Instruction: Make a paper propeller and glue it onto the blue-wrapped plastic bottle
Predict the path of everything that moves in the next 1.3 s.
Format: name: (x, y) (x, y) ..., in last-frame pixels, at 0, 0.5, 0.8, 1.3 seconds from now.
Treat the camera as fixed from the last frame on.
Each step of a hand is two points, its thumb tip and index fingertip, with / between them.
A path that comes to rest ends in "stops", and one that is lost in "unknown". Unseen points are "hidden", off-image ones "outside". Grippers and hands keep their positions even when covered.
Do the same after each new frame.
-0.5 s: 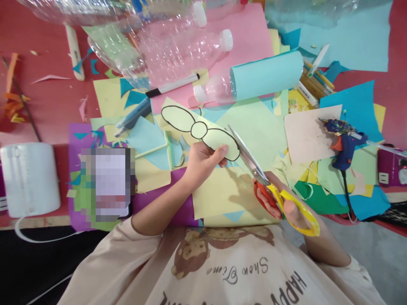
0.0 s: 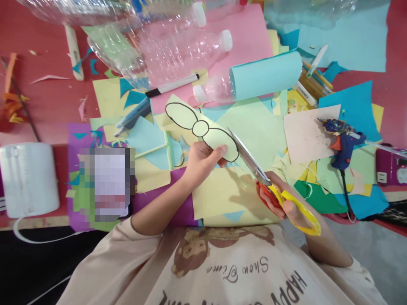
light green paper with propeller drawing: (201, 129) (203, 129) (206, 126) (208, 124)
left hand: (227, 147)/(224, 159) (228, 148)/(225, 161) (228, 147)/(227, 152) (226, 147)/(224, 144)

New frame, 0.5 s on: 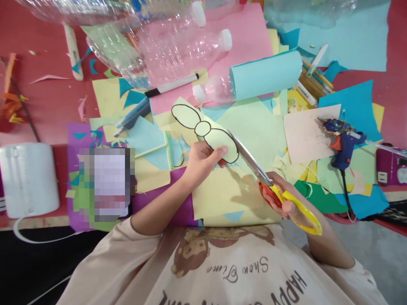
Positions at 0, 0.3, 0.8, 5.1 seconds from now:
light green paper with propeller drawing: (203, 129) (205, 125) (208, 124) (218, 131)
left hand: (228, 148)/(225, 161) (227, 147)/(226, 152) (226, 147)/(224, 144) (230, 146)/(216, 158)
right hand: (289, 208)/(258, 187) (291, 210)/(260, 187) (280, 210)/(269, 194) (283, 210)/(257, 188)

